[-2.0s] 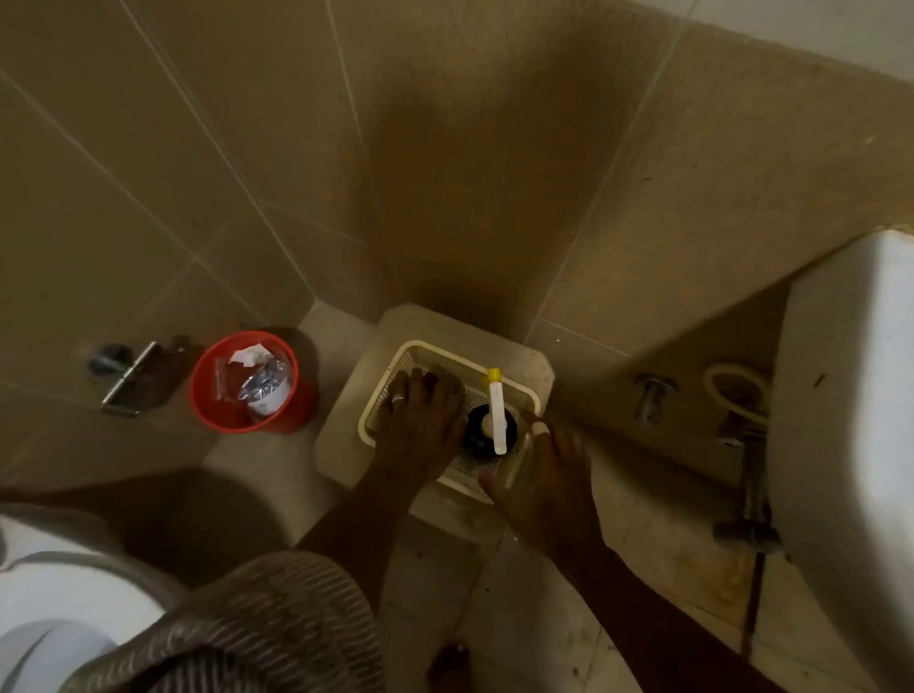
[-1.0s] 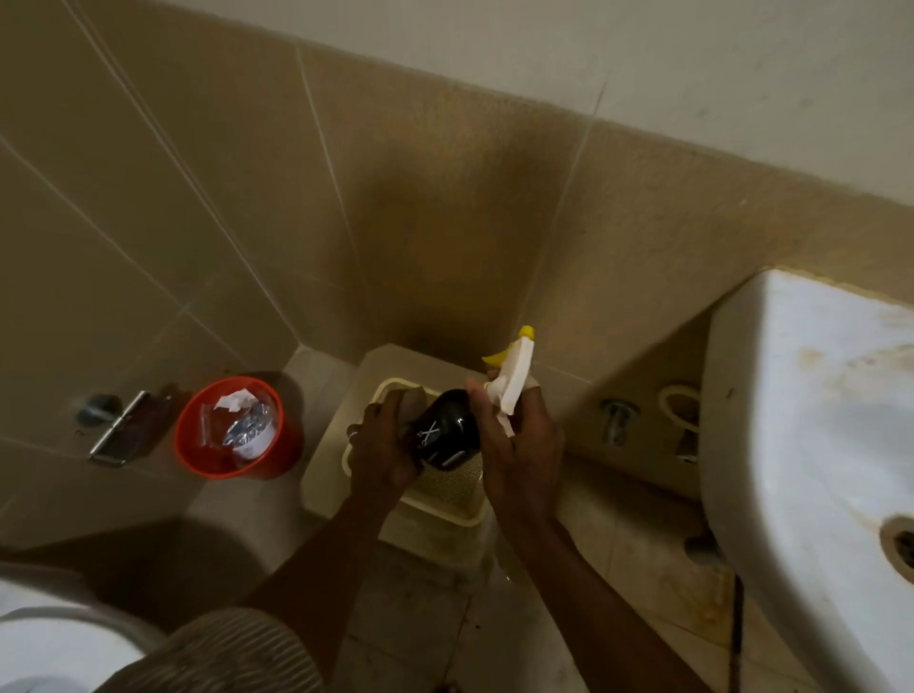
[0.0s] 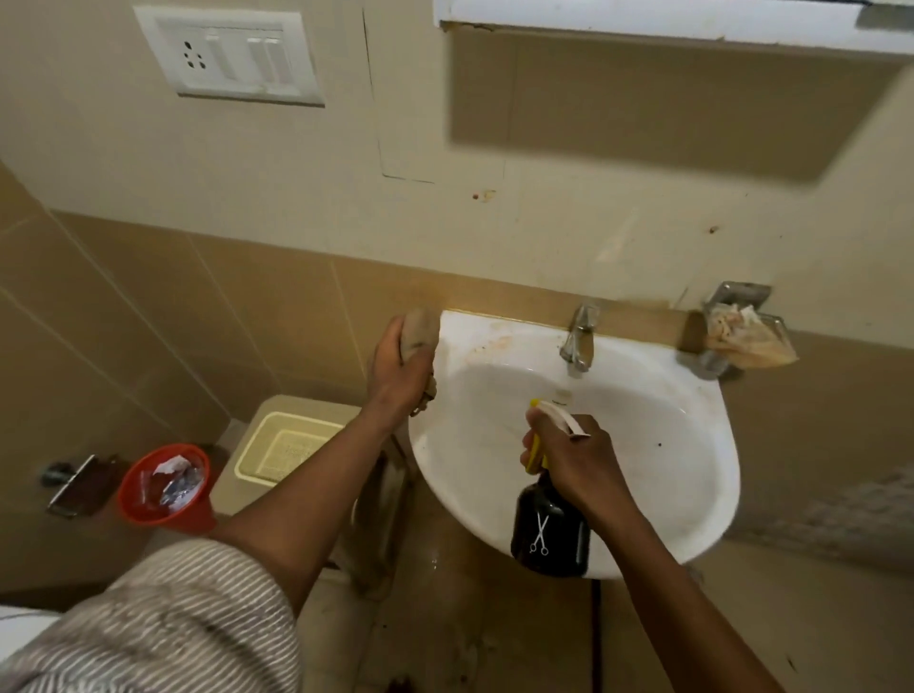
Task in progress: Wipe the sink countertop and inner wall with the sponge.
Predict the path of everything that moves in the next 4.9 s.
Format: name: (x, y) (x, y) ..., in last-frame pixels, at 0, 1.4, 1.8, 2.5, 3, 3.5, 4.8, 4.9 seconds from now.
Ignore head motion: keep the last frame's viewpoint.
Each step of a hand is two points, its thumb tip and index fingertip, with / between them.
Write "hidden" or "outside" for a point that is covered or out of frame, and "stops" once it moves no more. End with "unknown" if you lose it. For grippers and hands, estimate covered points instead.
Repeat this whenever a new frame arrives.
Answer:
black spray bottle with yellow and white trigger: (550, 507) (565, 481) (525, 462) (546, 479) (525, 473) (553, 503) (609, 528) (622, 530)
brown cleaning cloth: (420, 343) (539, 337) (444, 331) (540, 346) (447, 390) (476, 387) hidden hidden
left hand: (427, 347)/(428, 336) (529, 372)/(557, 332) (437, 355)/(449, 328) (522, 361)/(552, 340) (427, 403)/(443, 398) (471, 380)/(486, 384) (547, 573)/(544, 534) (579, 597)/(574, 548)
right hand: (535, 409)/(522, 440) (580, 397)/(561, 411) (537, 384)/(523, 395) (571, 403)/(548, 412) (542, 387)/(525, 407) (573, 409)/(551, 427) (628, 423)/(597, 437) (652, 419)/(618, 437)

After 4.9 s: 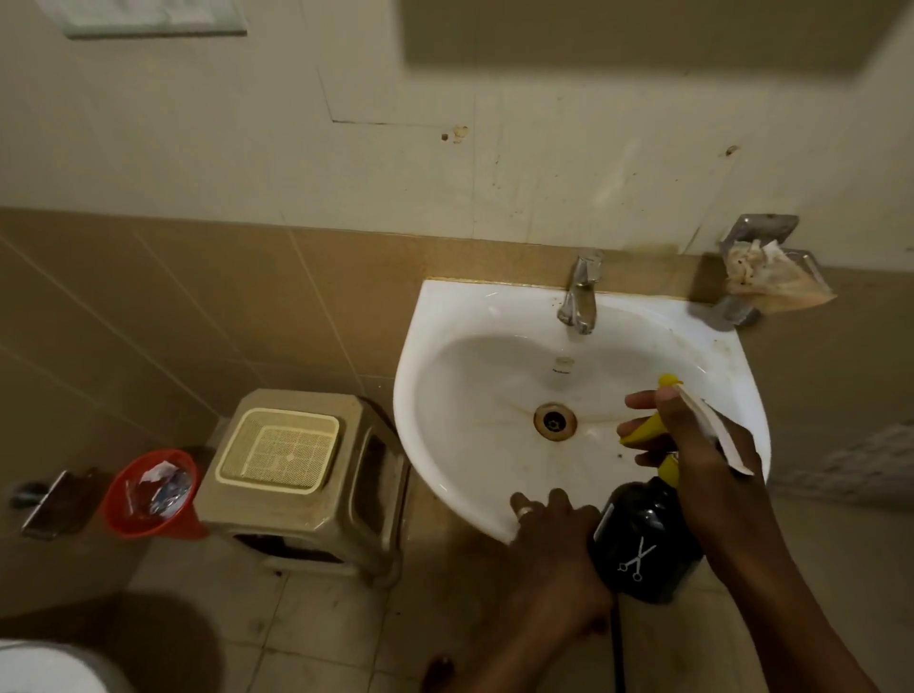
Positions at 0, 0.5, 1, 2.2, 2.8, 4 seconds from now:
black spray bottle with yellow and white trigger: (648, 519) (654, 577) (670, 584) (794, 690) outside outside
brown cleaning cloth: hidden (495, 419) (538, 423) (649, 521) (599, 468) (692, 502)
left hand: (600, 594)/(590, 536) (491, 426)/(494, 415) (541, 448)/(546, 421) (688, 531)/(668, 538) (588, 485)/(593, 463) (724, 553)/(700, 521)
right hand: (677, 383)/(636, 408) (599, 446)/(599, 505) (617, 624)/(615, 662) (751, 524)/(739, 581) (854, 562)/(796, 585) (853, 612)/(832, 677)

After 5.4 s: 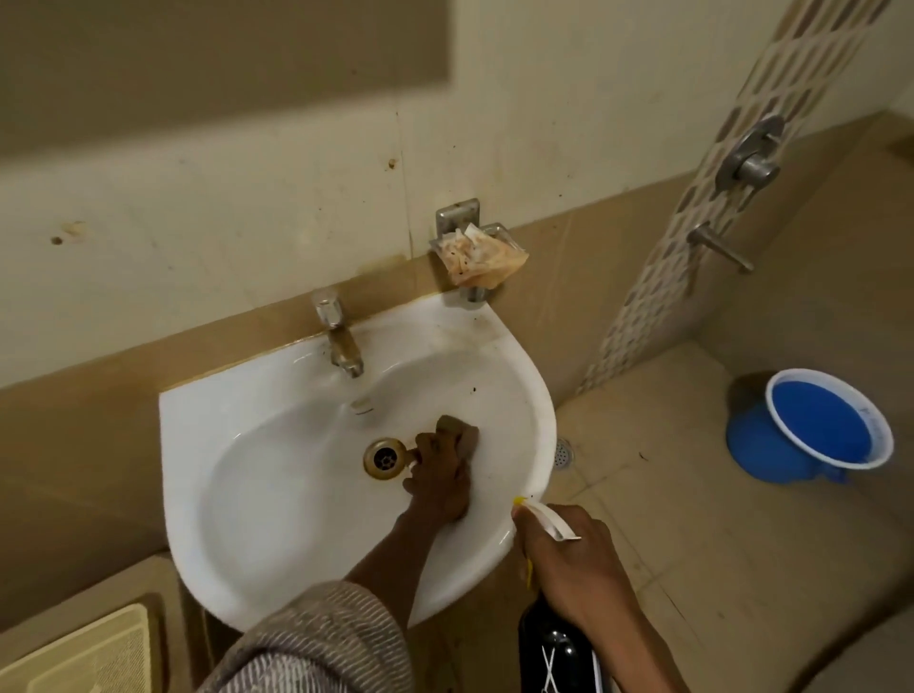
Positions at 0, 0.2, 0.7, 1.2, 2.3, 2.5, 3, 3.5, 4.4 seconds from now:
black spray bottle with yellow and white trigger: (553, 624) (542, 591) (586, 517) (540, 567) (692, 596) (677, 594) (645, 595) (624, 602) (499, 474)
brown cleaning cloth: (456, 436) (466, 406) (566, 428) (426, 412) (573, 431) (469, 419) (410, 447) (539, 441) (397, 341)
left hand: (463, 461)/(448, 428) (483, 429)/(455, 399) (547, 440)/(566, 427) (421, 449)/(426, 420) (563, 428)/(559, 397) (453, 385)/(466, 379) (415, 444)/(408, 430) (563, 468)/(546, 440) (418, 361)/(398, 334)
right hand: (522, 499)/(527, 533) (529, 467)/(525, 500) (609, 390)/(576, 414) (542, 454)/(521, 463) (724, 459)/(664, 469) (706, 462)/(654, 475) (657, 456)/(614, 470) (644, 463)/(607, 470) (476, 367)/(471, 395)

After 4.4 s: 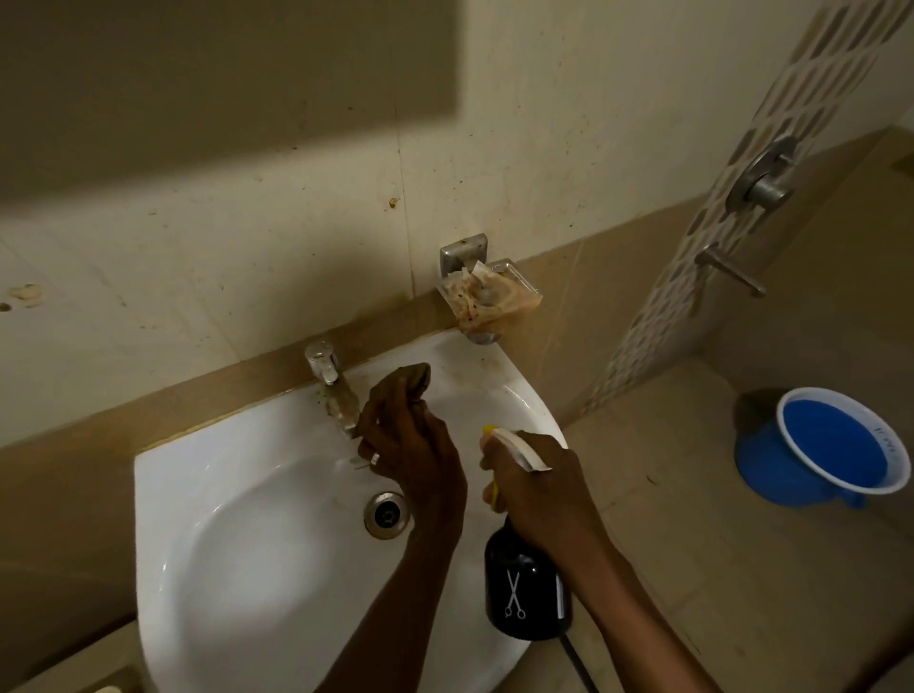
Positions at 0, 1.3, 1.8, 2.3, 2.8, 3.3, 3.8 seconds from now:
black spray bottle with yellow and white trigger: (523, 560) (690, 506) (673, 504) (688, 521) (661, 543) (669, 600) (665, 600)
brown cleaning cloth: (400, 393) hidden (458, 385) (512, 398) (496, 595) (441, 479) (497, 602)
right hand: (492, 432)/(486, 461) (717, 374)/(672, 387) (694, 362)/(647, 381) (714, 389)/(663, 387) (667, 397)/(624, 411) (680, 456)/(629, 451) (678, 437)/(628, 451)

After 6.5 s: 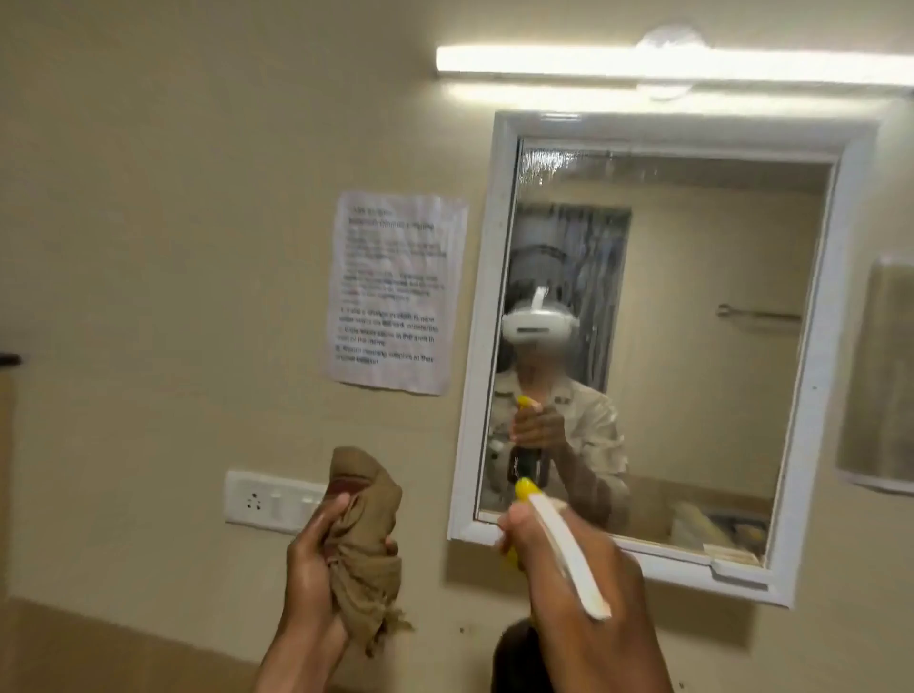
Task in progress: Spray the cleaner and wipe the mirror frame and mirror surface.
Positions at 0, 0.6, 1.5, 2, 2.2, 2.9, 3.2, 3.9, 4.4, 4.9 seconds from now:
black spray bottle with yellow and white trigger: (526, 636) (479, 335) hidden hidden hidden (417, 572) (417, 617) (509, 547) (549, 624) (638, 674)
brown cleaning cloth: (366, 543) (405, 238) (460, 157) (510, 202) (502, 274) (477, 492) (462, 553) (474, 482) (476, 606) (497, 578)
left hand: (355, 499)/(382, 501) (398, 201)/(390, 207) (473, 149)/(469, 123) (506, 221)/(513, 194) (499, 293)/(507, 265) (468, 523)/(487, 491) (463, 577)/(474, 551) (467, 518)/(477, 481) (478, 617)/(478, 582) (515, 563)/(490, 534)
right hand: (506, 519)/(491, 555) (472, 219)/(468, 263) unknown

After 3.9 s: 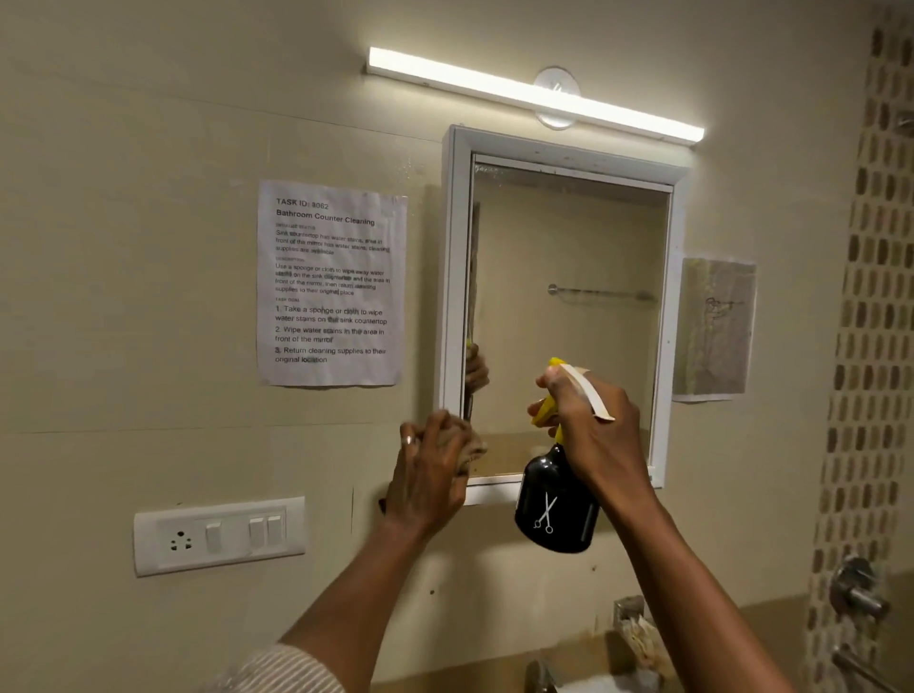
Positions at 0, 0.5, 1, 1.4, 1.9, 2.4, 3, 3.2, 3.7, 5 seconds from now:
black spray bottle with yellow and white trigger: (556, 481) (597, 524) (642, 539) (727, 532) (835, 519) (896, 498) (791, 332) (768, 331) (753, 432) (878, 472)
brown cleaning cloth: (466, 450) (472, 554) (489, 525) (568, 498) (643, 495) (768, 529) (703, 158) (689, 156) (637, 231) (696, 437)
left hand: (463, 482)/(471, 448) (475, 563)/(469, 536) (501, 509)/(476, 492) (589, 506)/(571, 480) (660, 498)/(639, 481) (765, 504)/(766, 503) (723, 139)/(721, 123) (688, 168)/(692, 162) (695, 237)/(702, 225) (730, 450)/(717, 442)
right hand: (557, 369)/(538, 393) (595, 405)/(575, 430) (634, 429)/(617, 465) (714, 425)/(694, 453) (812, 417)/(792, 439) (861, 385)/(838, 414) (799, 238)/(770, 267) (780, 244)/(753, 272) (740, 353)/(723, 377) (855, 440)/(829, 458)

